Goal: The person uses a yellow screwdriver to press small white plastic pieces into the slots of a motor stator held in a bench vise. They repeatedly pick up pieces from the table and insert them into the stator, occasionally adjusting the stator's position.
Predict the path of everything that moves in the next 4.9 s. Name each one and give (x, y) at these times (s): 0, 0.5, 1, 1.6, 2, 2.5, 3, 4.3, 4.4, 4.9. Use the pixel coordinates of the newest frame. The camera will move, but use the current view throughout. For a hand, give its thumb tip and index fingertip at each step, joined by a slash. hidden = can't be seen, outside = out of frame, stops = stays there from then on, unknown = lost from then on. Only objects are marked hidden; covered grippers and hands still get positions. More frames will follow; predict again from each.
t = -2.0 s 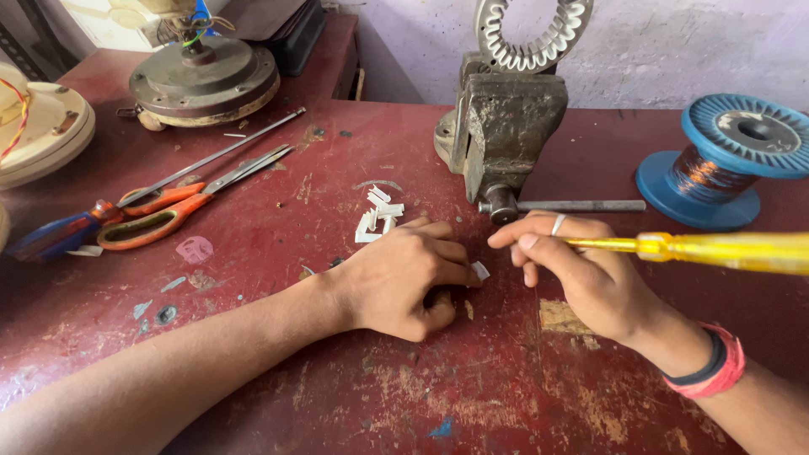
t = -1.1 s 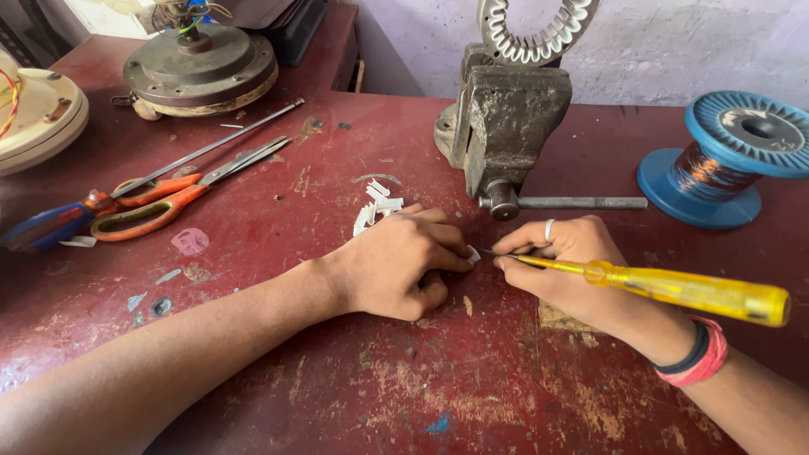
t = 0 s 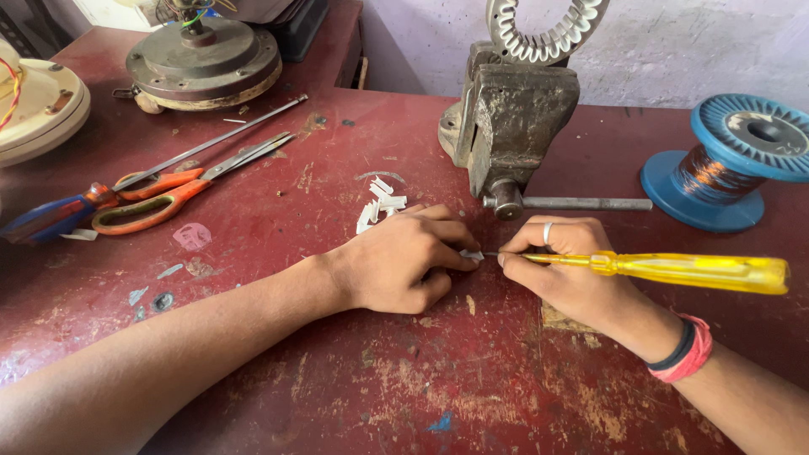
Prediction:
yellow screwdriver: (635, 265) (633, 288) (618, 327) (628, 320) (623, 333) (622, 339) (643, 291) (635, 288) (636, 295) (629, 324)
left hand: (440, 284)/(473, 269) (433, 289)/(470, 266) (435, 293)/(474, 263) (438, 290)/(474, 266) (439, 290)/(475, 267) (439, 291)/(475, 265) (464, 271)/(469, 256) (429, 307)/(458, 285) (429, 307)/(460, 284) (428, 309)/(449, 291)
right hand: (505, 258)/(507, 254) (503, 262)/(507, 256) (500, 276)/(513, 273) (502, 273)/(511, 268) (502, 276)/(518, 274) (503, 280)/(522, 280) (510, 266)/(511, 266) (501, 276)/(499, 267) (498, 275)/(499, 268) (496, 288)/(498, 281)

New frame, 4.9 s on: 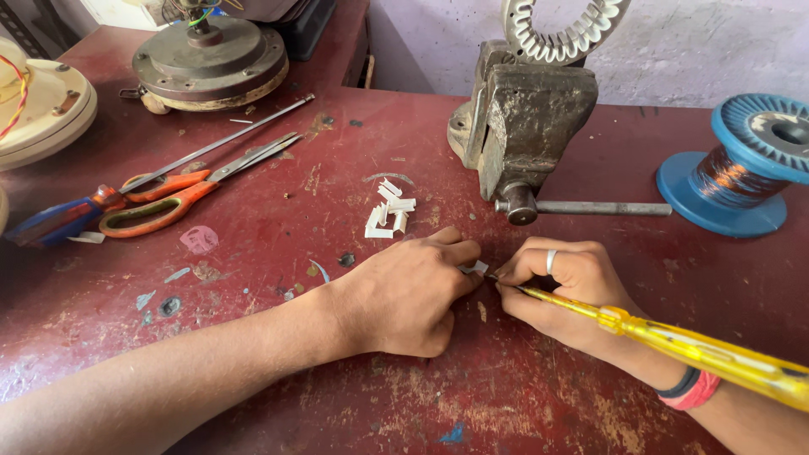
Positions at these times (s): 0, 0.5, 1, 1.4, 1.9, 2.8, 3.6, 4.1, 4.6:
yellow screwdriver: (645, 331) (644, 338) (643, 338) (639, 345) (642, 328) (640, 343) (650, 302) (659, 301) (651, 287)
small white plastic piece: (478, 268) (477, 268) (479, 270) (480, 268) (479, 268) (477, 268) (469, 258) (478, 240) (475, 247)
left hand: (437, 313)/(458, 294) (438, 311)/(461, 295) (441, 315)/(466, 292) (439, 314)/(465, 293) (438, 311)/(472, 287) (438, 310)/(461, 294) (487, 271)/(480, 255) (470, 265)/(479, 250) (456, 274)/(471, 263)
right hand: (506, 291)/(509, 285) (505, 295)/(510, 287) (507, 293)/(512, 285) (507, 295)/(511, 285) (509, 282)/(516, 274) (504, 295)/(511, 287) (506, 266)/(511, 262) (513, 261)/(519, 261) (507, 263)/(508, 257)

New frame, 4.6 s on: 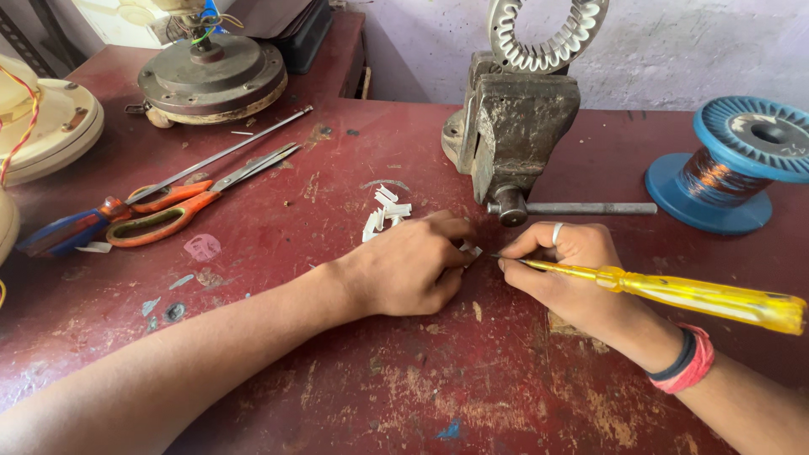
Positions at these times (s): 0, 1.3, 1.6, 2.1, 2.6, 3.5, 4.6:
yellow screwdriver: (645, 286) (628, 303) (628, 311) (646, 288) (648, 295) (619, 318) (626, 326)
small white plastic piece: (471, 250) (478, 258) (476, 258) (475, 254) (468, 268) stops
left hand: (454, 277)/(468, 266) (445, 281)/(471, 270) (445, 279)/(474, 266) (471, 272)/(470, 262) (444, 278)/(459, 271) (436, 302)/(444, 287) (434, 308)/(445, 294)
right hand: (504, 266)/(505, 260) (501, 271)/(504, 263) (502, 272)/(509, 267) (506, 264)/(509, 260) (504, 276)/(506, 272) (494, 280)/(492, 270) (496, 284)/(498, 275)

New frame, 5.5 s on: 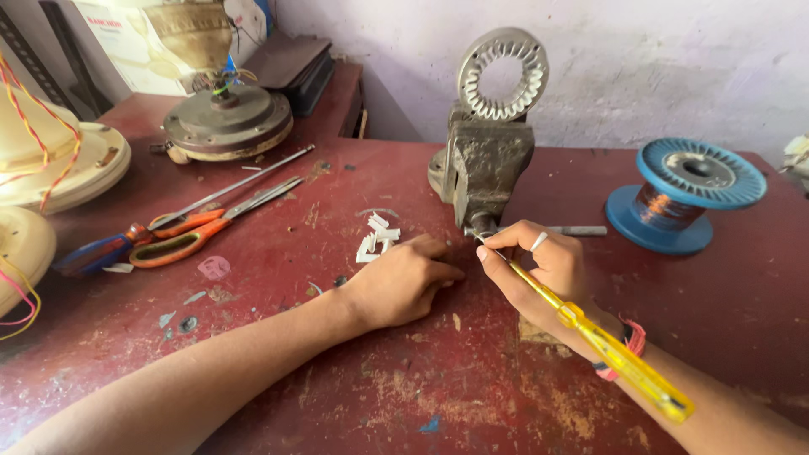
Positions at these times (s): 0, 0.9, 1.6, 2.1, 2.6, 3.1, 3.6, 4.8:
yellow screwdriver: (584, 326) (576, 312) (616, 165) (562, 163) (539, 158) (519, 153) (622, 127) (655, 129)
small white plastic piece: hidden hidden (542, 49) (538, 72) stops
left hand: (440, 289)/(460, 276) (550, 32)/(566, 30) (531, 42)/(545, 32) (485, 77)/(476, 8) (514, 100)/(508, 27) (509, 99)/(506, 25) (508, 101)/(505, 28) (502, 101)/(505, 29)
right hand: (485, 249)/(492, 246) (527, 212)/(532, 197) (558, 62)/(562, 46) (548, 85)/(550, 77) (542, 91)/(543, 76) (532, 91)/(534, 71) (545, 87)/(551, 54) (542, 84)/(538, 57)

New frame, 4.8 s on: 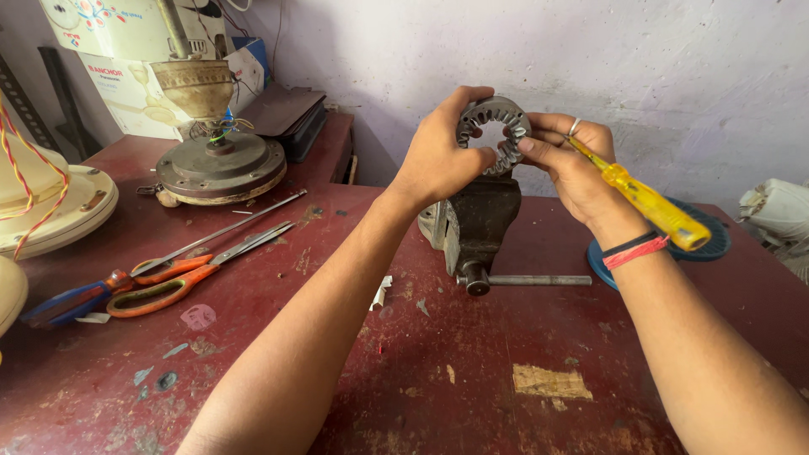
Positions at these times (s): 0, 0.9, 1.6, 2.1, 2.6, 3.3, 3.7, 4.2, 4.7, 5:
yellow screwdriver: (627, 185) (639, 181) (493, 319) (428, 380) (443, 370) (457, 372) (541, 416) (628, 379) (627, 364) (625, 376)
small white plastic piece: hidden hidden hidden hidden (390, 280) (397, 279) (464, 350) stops
left hand: (488, 156)/(488, 93) (483, 154)/(488, 92) (446, 115)/(457, 73) (420, 86)/(431, 66) (424, 75)/(432, 57) (415, 66)/(426, 48) (440, 84)/(460, 80) (496, 310)/(475, 323) (470, 357)/(431, 344) (471, 363)/(432, 343)
right hand: (523, 141)/(518, 117) (530, 134)/(524, 110) (465, 220)/(461, 226) (382, 304)/(363, 295) (408, 301)/(385, 295) (407, 287)/(401, 272) (474, 358)/(469, 344) (527, 280)/(496, 280) (514, 282)/(493, 272) (505, 290)/(492, 284)

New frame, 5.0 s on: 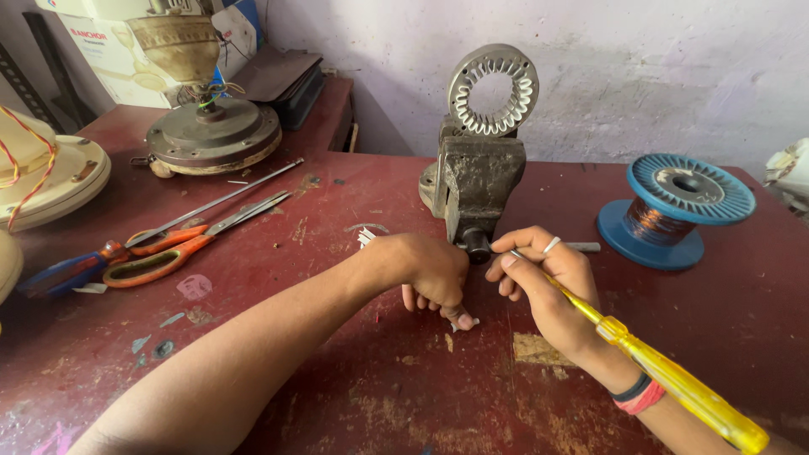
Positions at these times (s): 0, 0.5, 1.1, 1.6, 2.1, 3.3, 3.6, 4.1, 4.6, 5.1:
yellow screwdriver: (629, 344) (569, 382) (504, 387) (461, 354) (451, 349) (663, 301) (641, 322) (553, 223) (528, 220) (501, 231)
left hand: (472, 332)/(434, 312) (471, 330)/(432, 314) (467, 326)/(435, 314) (449, 316)/(432, 313) (458, 325)/(450, 307) (460, 315)/(473, 316) (451, 316)/(464, 314) (444, 322)/(457, 317) stops
right hand: (508, 258)/(495, 253) (483, 310)/(474, 307) (475, 322)/(484, 311) (476, 312)/(499, 311) (478, 316)/(503, 317) (519, 251)/(516, 256) (503, 269)/(492, 260) (482, 287)/(475, 305) (476, 292)/(476, 300) (464, 298)/(466, 299)

